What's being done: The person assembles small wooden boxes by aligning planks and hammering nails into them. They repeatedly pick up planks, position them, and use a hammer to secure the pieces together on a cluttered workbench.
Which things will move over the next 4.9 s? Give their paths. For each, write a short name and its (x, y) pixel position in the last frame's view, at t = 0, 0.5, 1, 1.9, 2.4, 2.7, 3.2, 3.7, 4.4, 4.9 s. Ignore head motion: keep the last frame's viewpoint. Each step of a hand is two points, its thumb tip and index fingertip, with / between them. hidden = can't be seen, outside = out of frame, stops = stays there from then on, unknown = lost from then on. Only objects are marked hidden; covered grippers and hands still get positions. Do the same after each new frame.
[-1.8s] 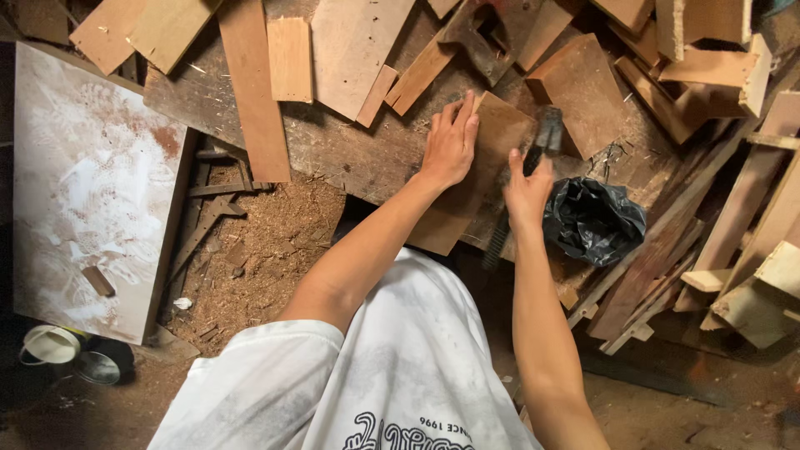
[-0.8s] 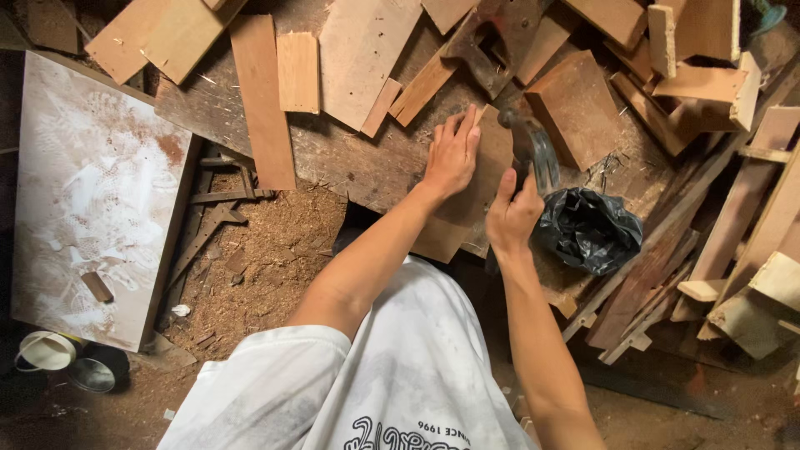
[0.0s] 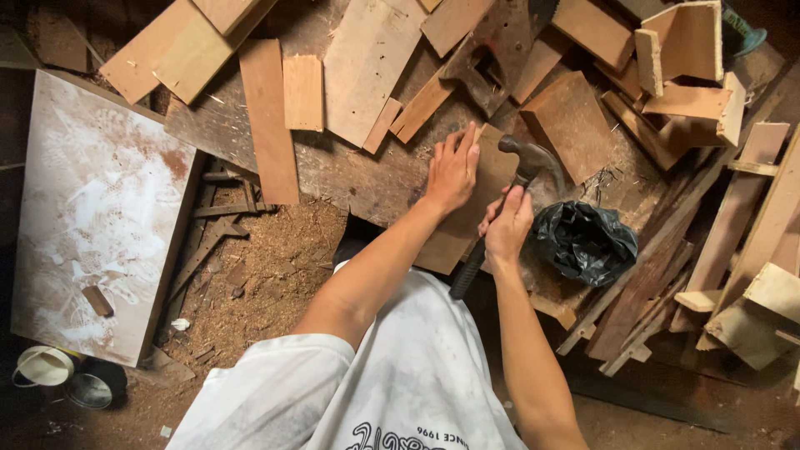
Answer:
claw hammer with black handle: (512, 190) (514, 189) (495, 184) (515, 192) (500, 181) (518, 189) (519, 151) (518, 147) (515, 142) (523, 178)
right hand: (518, 186)/(502, 193) (502, 188)/(496, 194) (486, 188)/(491, 187) (499, 186)/(500, 185) (490, 187)/(497, 185) (504, 188)/(509, 182) (489, 151)/(496, 143) (486, 146)/(495, 141) (484, 138)/(491, 134) (507, 179)/(510, 174)

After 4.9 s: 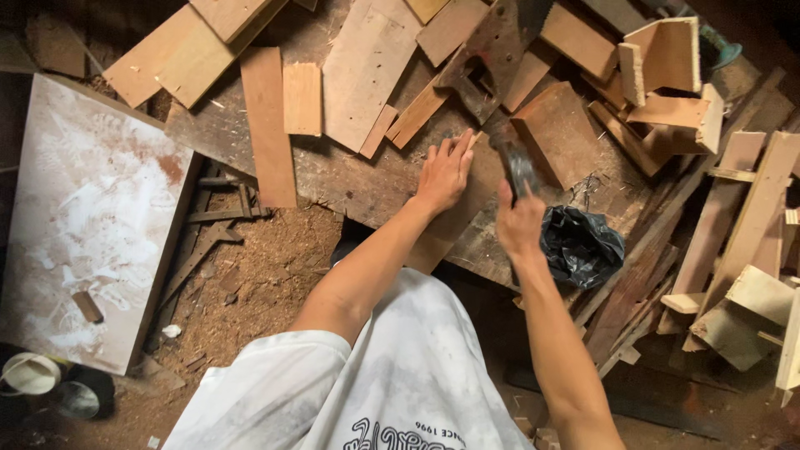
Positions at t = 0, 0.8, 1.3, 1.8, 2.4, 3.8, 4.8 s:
claw hammer with black handle: (519, 181) (504, 186) (509, 198) (504, 190) (517, 196) (495, 192) (495, 196)
right hand: (503, 182)/(506, 178) (489, 177)/(501, 175) (491, 194)/(494, 185) (488, 184)/(496, 173) (502, 193)/(497, 205) (479, 186)/(484, 208) (483, 191)/(486, 203)

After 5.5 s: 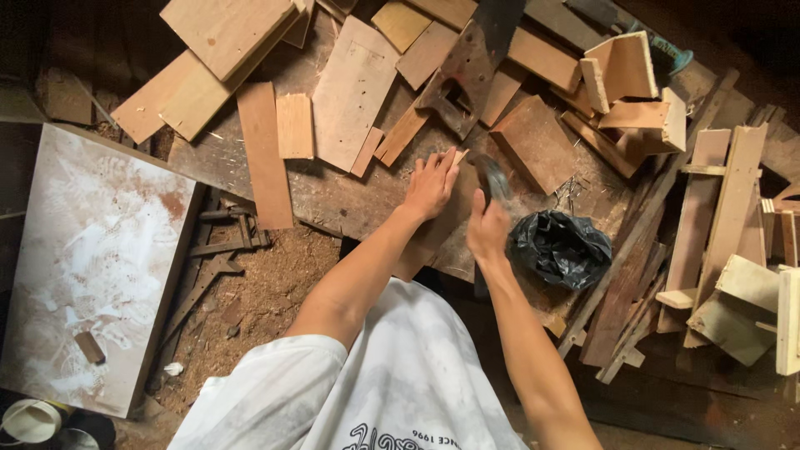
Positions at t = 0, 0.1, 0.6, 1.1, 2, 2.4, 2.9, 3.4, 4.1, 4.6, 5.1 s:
claw hammer with black handle: (491, 198) (493, 203) (489, 195) (498, 206) (484, 197) (488, 192) (484, 190) (497, 217) (491, 229) (519, 264) (519, 264)
L-shaped wooden box assembly: (444, 215) (445, 216) (439, 216) (446, 215) (438, 214) (432, 214) (432, 212) (432, 202) (430, 160) (453, 124) (431, 123)
left hand: (456, 170)/(454, 148) (457, 170)/(455, 147) (456, 169)/(454, 148) (453, 166)/(453, 147) (450, 165)/(452, 148) (449, 166)/(449, 148) (445, 163)/(448, 151) (438, 154)/(438, 148) (415, 138)/(424, 130) (413, 99)/(418, 97) (396, 108)/(405, 97)
right hand: (477, 195)/(480, 198) (481, 196)/(482, 201) (476, 193)/(480, 209) (491, 201)/(489, 198) (471, 192)/(471, 194) (475, 190)/(480, 199) (473, 184)/(479, 187) (495, 195)/(493, 208) (492, 197)/(480, 217) (478, 198)/(500, 164) (498, 180)/(508, 162)

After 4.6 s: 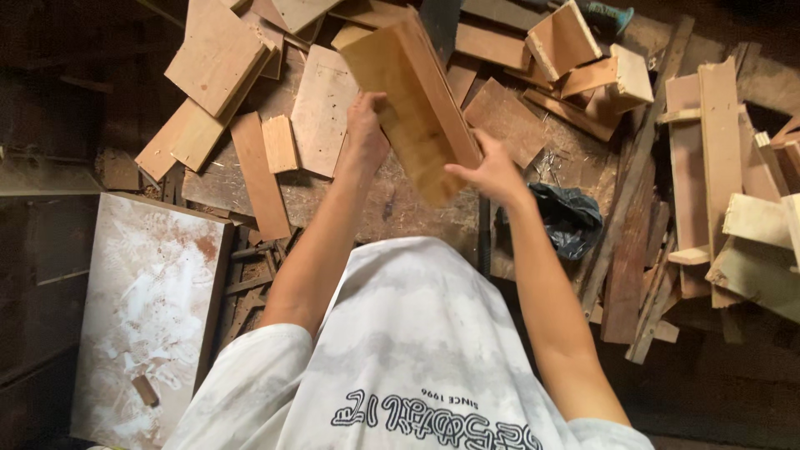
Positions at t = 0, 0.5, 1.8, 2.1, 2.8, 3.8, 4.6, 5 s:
L-shaped wooden box assembly: (415, 110) (394, 113) (460, 135) (445, 139) (378, 132) (378, 132) (386, 156) (382, 147)
long narrow wooden plank: (260, 175) (260, 175) (260, 175) (260, 175) (260, 175) (307, 116) (410, 136) (424, 134)
left hand: (378, 98)/(383, 96) (361, 107)/(376, 101) (436, 137)/(441, 119) (421, 136)/(422, 123) (339, 136)/(332, 144) (296, 100)/(301, 94) (380, 155)/(342, 131) (369, 145)/(354, 121)
right hand: (451, 170)/(465, 135) (462, 147)/(468, 128) (468, 143)/(466, 131) (454, 135)/(466, 113) (371, 215)/(370, 191) (384, 135)/(376, 129) (422, 174)/(424, 161) (424, 173)/(424, 166)

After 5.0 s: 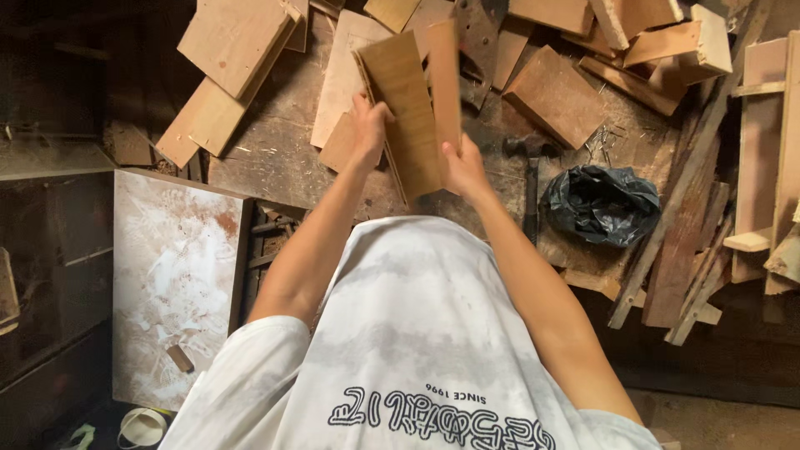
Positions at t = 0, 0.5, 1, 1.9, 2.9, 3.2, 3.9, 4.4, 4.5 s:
L-shaped wooden box assembly: (400, 115) (409, 104) (426, 125) (442, 139) (433, 144) (441, 141) stops
long narrow wooden plank: (445, 100) (443, 90) (455, 107) (454, 115) (469, 107) (450, 131) (452, 140) stops
left hand: (386, 113)/(370, 87) (393, 106)/(393, 95) (420, 112)/(424, 102) (445, 116)/(416, 77) (416, 106)/(429, 87) (411, 97)/(409, 74) (422, 98)/(422, 108) (430, 97)/(426, 110) (428, 98)/(422, 104)
right hand: (445, 143)/(444, 135) (438, 147)/(460, 105) (460, 154)/(478, 118) (473, 143)/(472, 131) (462, 163)/(501, 112) (461, 183)/(483, 129) (454, 183)/(474, 131) stops

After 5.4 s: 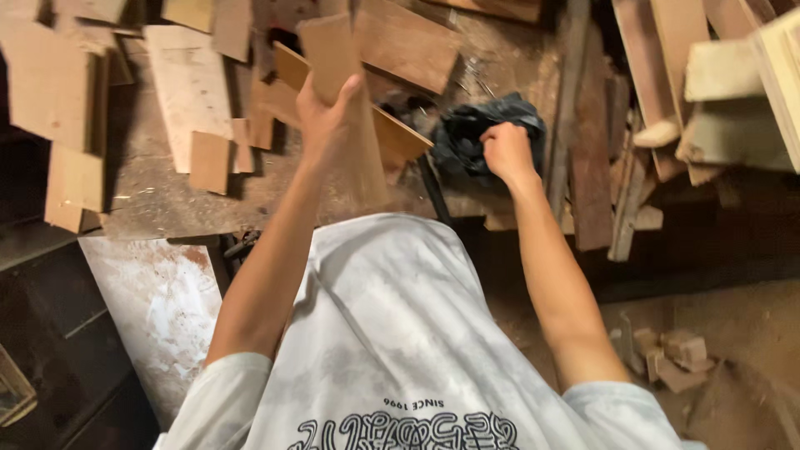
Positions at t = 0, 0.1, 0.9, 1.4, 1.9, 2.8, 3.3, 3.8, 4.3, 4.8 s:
L-shaped wooden box assembly: (362, 119) (362, 119) (362, 119) (362, 119) (362, 119) (362, 119) (362, 119) (314, 151) (333, 146) (369, 110)
long narrow wooden plank: (345, 110) (381, 111) (364, 131) (298, 138) (316, 145) (282, 148) (262, 104) (225, 114) (268, 103) (394, 224)
left hand: (355, 80)/(344, 67) (401, 81)/(390, 66) (386, 103)/(370, 89) (282, 98)/(289, 100) (304, 104)/(313, 116) (290, 120)/(288, 96) (261, 128)/(217, 114) (188, 95)/(203, 87) (264, 132)/(256, 129) (393, 230)/(407, 218)
right hand: (490, 137)/(481, 135) (485, 134)/(482, 122) (485, 131)/(488, 127) (374, 120)/(371, 117) (351, 145)/(347, 144) (355, 127)/(352, 132) (345, 121)/(341, 126) (309, 178)/(330, 143) (339, 153)/(337, 136) (397, 155)/(379, 139)

